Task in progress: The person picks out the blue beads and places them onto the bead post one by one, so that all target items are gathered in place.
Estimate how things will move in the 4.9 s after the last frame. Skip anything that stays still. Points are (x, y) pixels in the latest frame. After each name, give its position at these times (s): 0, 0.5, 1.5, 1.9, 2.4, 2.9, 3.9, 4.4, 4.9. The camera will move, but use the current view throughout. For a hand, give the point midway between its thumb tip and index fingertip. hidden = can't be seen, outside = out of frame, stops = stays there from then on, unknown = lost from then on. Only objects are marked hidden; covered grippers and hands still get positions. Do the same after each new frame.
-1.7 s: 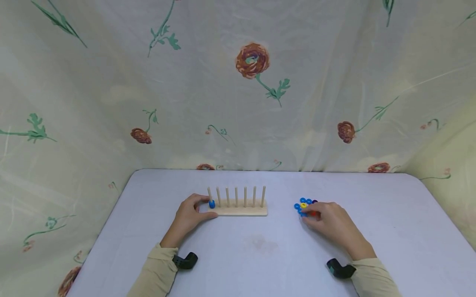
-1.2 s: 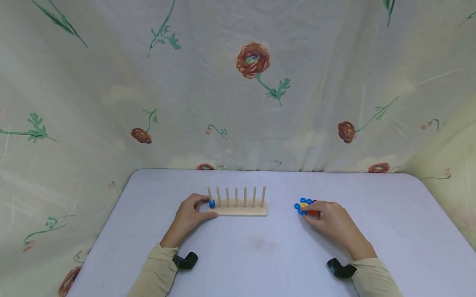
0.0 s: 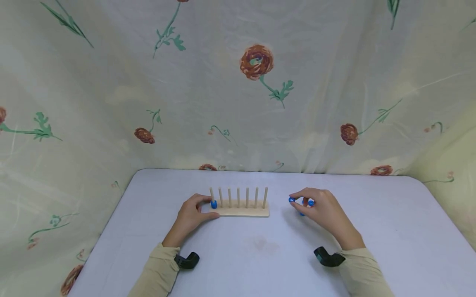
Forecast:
blue bead: (292, 200) (275, 189) (228, 186) (214, 186) (211, 188) (214, 201) stops
right hand: (292, 198) (276, 187) (233, 185) (219, 184) (217, 185) (216, 184) (225, 178) (248, 172) (278, 177)

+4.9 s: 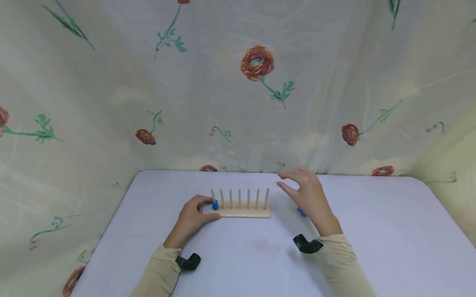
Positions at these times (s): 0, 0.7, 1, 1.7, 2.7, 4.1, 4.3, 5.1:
blue bead: (303, 214) (303, 214) (304, 213) (304, 212) (300, 211) (281, 189) (273, 183) (225, 185)
right hand: (280, 178) (299, 198) (304, 207) (305, 210) (302, 208) (283, 188) (275, 183) (230, 184)

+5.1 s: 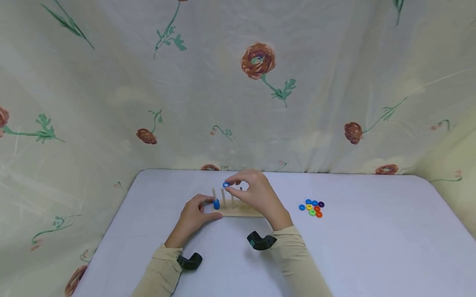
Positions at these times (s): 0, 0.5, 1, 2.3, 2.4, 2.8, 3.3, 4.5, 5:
blue bead: (226, 185) (214, 185) (216, 199) stops
right hand: (231, 184) (220, 184) (218, 184) (233, 181) (238, 181) (261, 180) (289, 188) (303, 203) (301, 200)

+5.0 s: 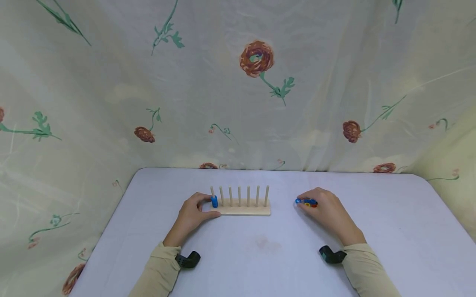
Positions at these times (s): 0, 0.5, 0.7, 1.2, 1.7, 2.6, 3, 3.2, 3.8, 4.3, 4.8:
blue bead: (298, 200) (297, 200) (297, 200) (296, 200) (286, 187) (228, 183) (214, 184) (213, 185) (211, 187) (214, 196) (214, 196)
right hand: (299, 199) (299, 199) (298, 199) (298, 197) (288, 186) (233, 181) (220, 182) (219, 183) (217, 185) (218, 183) (228, 180)

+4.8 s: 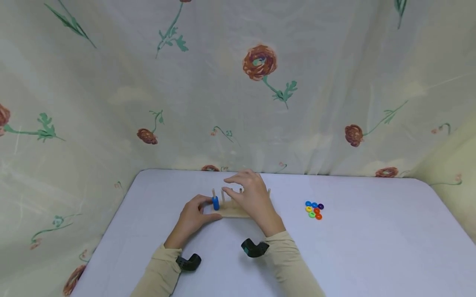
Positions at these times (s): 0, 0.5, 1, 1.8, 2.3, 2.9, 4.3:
blue bead: (315, 205) (315, 205) hidden hidden (315, 204) (312, 198) (306, 194)
right hand: (229, 183) (253, 181) (288, 181) (314, 199) (313, 203) (312, 197) (306, 192)

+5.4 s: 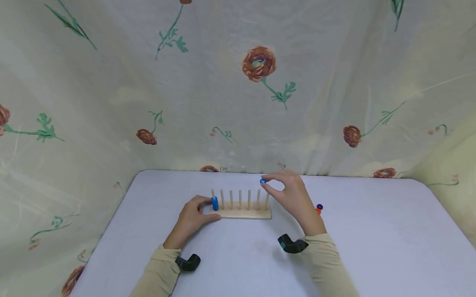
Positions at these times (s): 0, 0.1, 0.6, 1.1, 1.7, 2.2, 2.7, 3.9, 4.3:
blue bead: (263, 181) (256, 182) (232, 183) (214, 186) (212, 189) (214, 196) stops
right hand: (265, 180) (259, 181) (236, 182) (219, 185) (218, 187) (218, 186) (224, 182) (285, 179) (301, 188)

